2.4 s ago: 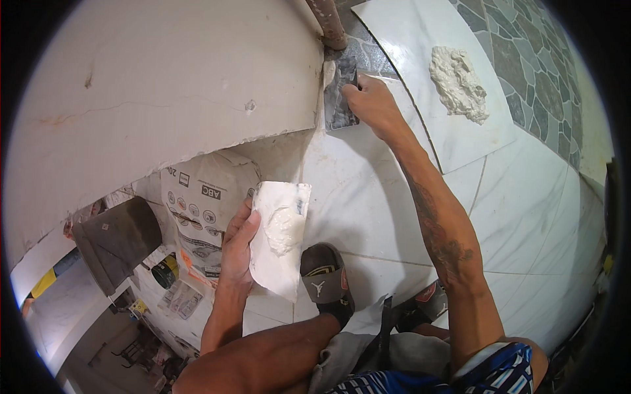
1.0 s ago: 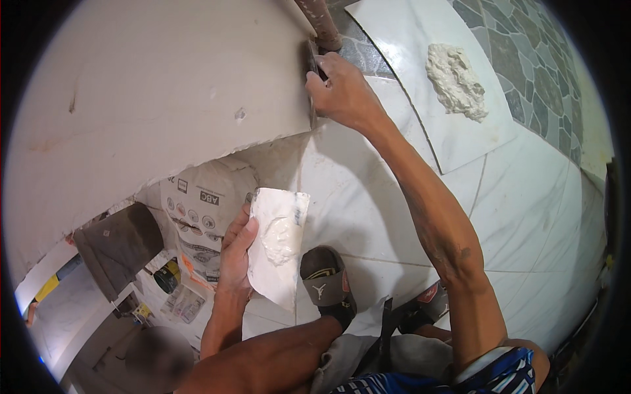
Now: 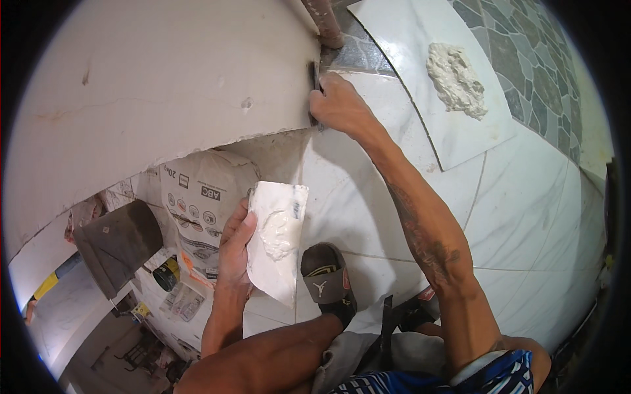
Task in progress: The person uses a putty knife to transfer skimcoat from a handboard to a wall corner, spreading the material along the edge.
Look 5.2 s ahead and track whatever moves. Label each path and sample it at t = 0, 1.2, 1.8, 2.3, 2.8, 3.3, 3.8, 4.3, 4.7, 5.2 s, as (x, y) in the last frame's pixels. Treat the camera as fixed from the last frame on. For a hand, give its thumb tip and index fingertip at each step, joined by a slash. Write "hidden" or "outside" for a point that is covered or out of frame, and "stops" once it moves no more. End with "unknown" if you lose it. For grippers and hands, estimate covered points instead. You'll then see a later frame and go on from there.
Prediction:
metal putty knife: (314, 87) (334, 103) (338, 103) (307, 100) (324, 94) (316, 85) (331, 99) (329, 96) (317, 90) (329, 90)
left hand: (251, 214)/(263, 200) (246, 213)/(264, 195) (250, 210)/(270, 189) (260, 211)/(274, 182) (256, 214)/(272, 183) (252, 208)/(271, 189) (250, 212)/(262, 193) (251, 212)/(263, 197) (251, 210)/(262, 198) (254, 212)/(269, 195)
right hand: (318, 89)/(320, 86) (340, 90)/(338, 100) (340, 90)/(337, 94) (314, 120)/(308, 104) (324, 105)/(326, 105) (315, 96)/(325, 86) (338, 94)/(344, 91) (335, 89)/(341, 88) (317, 96)/(325, 88) (330, 86)/(340, 83)

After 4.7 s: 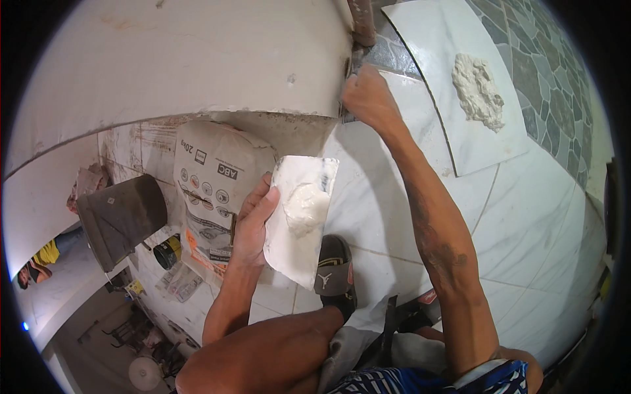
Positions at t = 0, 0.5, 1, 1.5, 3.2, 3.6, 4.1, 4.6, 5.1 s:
metal putty knife: (348, 83) (361, 85) (382, 90) (401, 109) (274, 174) (264, 199) (341, 202) (372, 96) (365, 88)
white skimcoat handboard: (300, 217) (303, 219) (304, 217) (306, 214) (181, 204) (184, 199) (184, 203) (199, 201) (200, 201)
left hand: (272, 189)/(285, 178) (276, 191)/(293, 176) (277, 191)/(294, 176) (280, 188)/(300, 174) (162, 202)/(170, 190) (166, 200)/(179, 189) (169, 203)/(180, 192) (179, 199)/(190, 185) (183, 198)/(194, 184)
right hand: (348, 89)/(355, 82) (363, 81)/(371, 79) (389, 78)/(395, 82) (417, 88)/(404, 86) (288, 159)/(282, 174) (274, 184)/(269, 198) (343, 190)/(341, 184) (376, 87)/(388, 90) (371, 80)/(381, 85)

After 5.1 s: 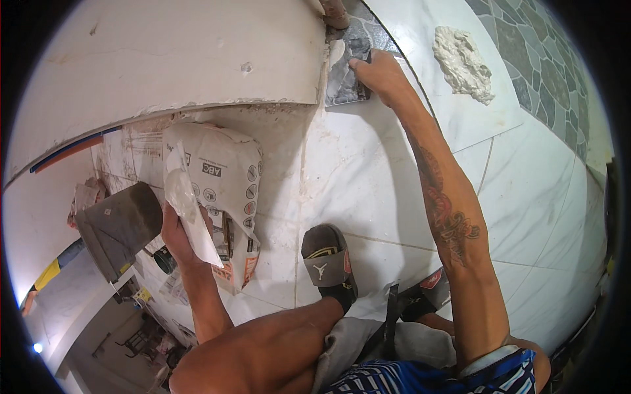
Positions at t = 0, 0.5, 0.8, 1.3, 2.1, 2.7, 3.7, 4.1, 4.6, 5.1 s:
metal putty knife: (346, 72) (346, 72) (341, 71) (344, 69) (320, 173) (266, 210) (295, 191) (311, 202) (369, 99) (347, 71)
white skimcoat handboard: (188, 202) (195, 200) (196, 202) (197, 200) (179, 201) (188, 195) (258, 202) (266, 205) (247, 204) (245, 208)
left hand: (171, 200)/(180, 185) (177, 196)/(189, 188) (177, 195)/(190, 188) (180, 194)/(189, 183) (162, 203)/(169, 184) (169, 194)/(181, 182) (231, 181)/(245, 167) (244, 183)/(259, 171) (227, 191)/(236, 169) (223, 196)/(230, 176)
right hand: (351, 62)/(363, 67) (350, 61)/(362, 63) (346, 61)/(360, 62) (345, 58)/(356, 62) (323, 168)/(327, 158) (265, 213)/(268, 203) (350, 193)/(295, 192) (352, 216)/(327, 206) (380, 86)/(378, 91) (352, 61)/(358, 67)

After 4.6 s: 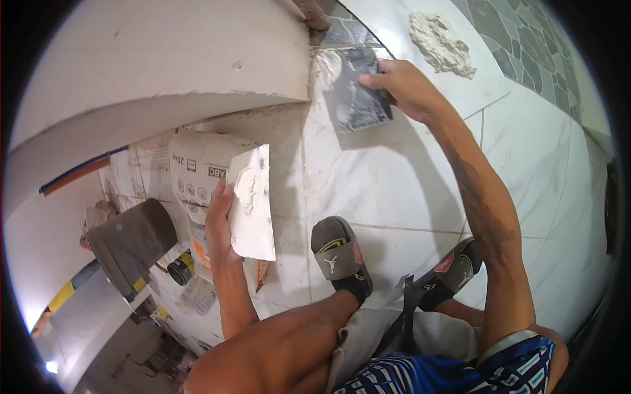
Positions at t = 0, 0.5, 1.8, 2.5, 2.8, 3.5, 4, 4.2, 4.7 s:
metal putty knife: (354, 90) (333, 69) (326, 65) (322, 52) (338, 93) (307, 95) (324, 89) (315, 88) (340, 99)
white skimcoat handboard: (250, 201) (249, 207) (245, 208) (243, 204) (246, 204) (250, 192) (254, 197) (256, 196) (268, 176)
left hand: (230, 188)/(238, 169) (227, 195)/(233, 178) (224, 196)/(230, 176) (220, 193)/(227, 174) (224, 193)/(231, 173) (225, 178)/(234, 161) (232, 183)/(240, 163) (233, 181)/(240, 161) (246, 163)/(256, 150)
right hand: (362, 75)/(361, 82) (335, 59)/(342, 64) (327, 53)/(336, 58) (327, 44)/(332, 51) (341, 82)/(348, 91) (319, 95)/(322, 93) (327, 86)/(331, 89) (316, 88)/(322, 88) (355, 101)/(347, 104)

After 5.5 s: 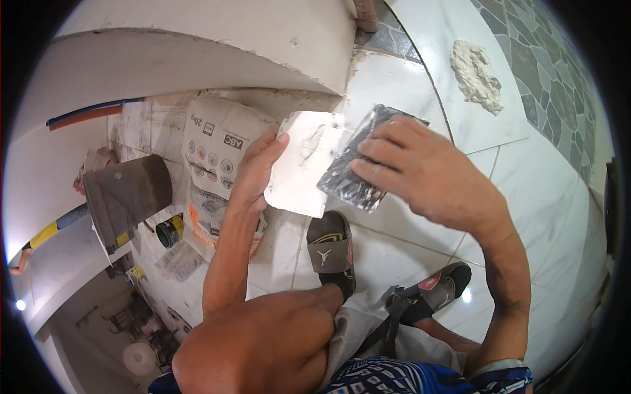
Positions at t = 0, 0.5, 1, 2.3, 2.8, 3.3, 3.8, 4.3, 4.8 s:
metal putty knife: (363, 161) (373, 97) (360, 91) (367, 100) (343, 81) (371, 78) (350, 63) (339, 38) (364, 87)
white skimcoat handboard: (304, 163) (276, 167) (268, 174) (262, 173) (265, 171) (257, 175) (260, 174) (263, 168) (259, 173)
left hand: (289, 137)/(303, 128) (259, 150)/(271, 136) (252, 155)/(263, 141) (245, 153)/(257, 140) (246, 152)/(257, 137) (238, 154)/(249, 141) (241, 158)/(253, 141) (245, 150)/(255, 134) (242, 156)/(251, 139)
right hand: (391, 182)/(370, 166) (382, 91)/(382, 98) (366, 85)/(365, 91) (374, 90)/(372, 98) (341, 88)/(342, 93) (374, 68)/(380, 75) (348, 58)/(354, 67) outside/(327, 26) (366, 75)/(371, 82)

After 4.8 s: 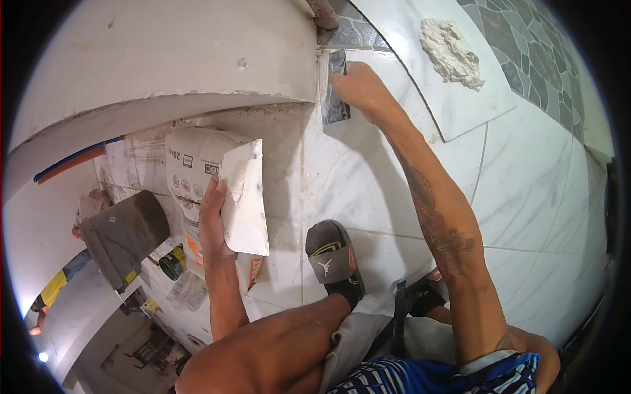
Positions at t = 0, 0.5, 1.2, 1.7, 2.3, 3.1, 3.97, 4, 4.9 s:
metal putty knife: (334, 87) (306, 80) (333, 95) (325, 88) (326, 87) (343, 67) (325, 130) (329, 131) (337, 41)
right hand: (334, 75)/(342, 80) (302, 84)/(313, 87) (339, 86)/(344, 90) (337, 85)/(337, 96) (329, 80)/(333, 88) (350, 61)/(353, 73) (334, 126)/(330, 128) (335, 127)/(332, 127) (350, 53)/(349, 44)

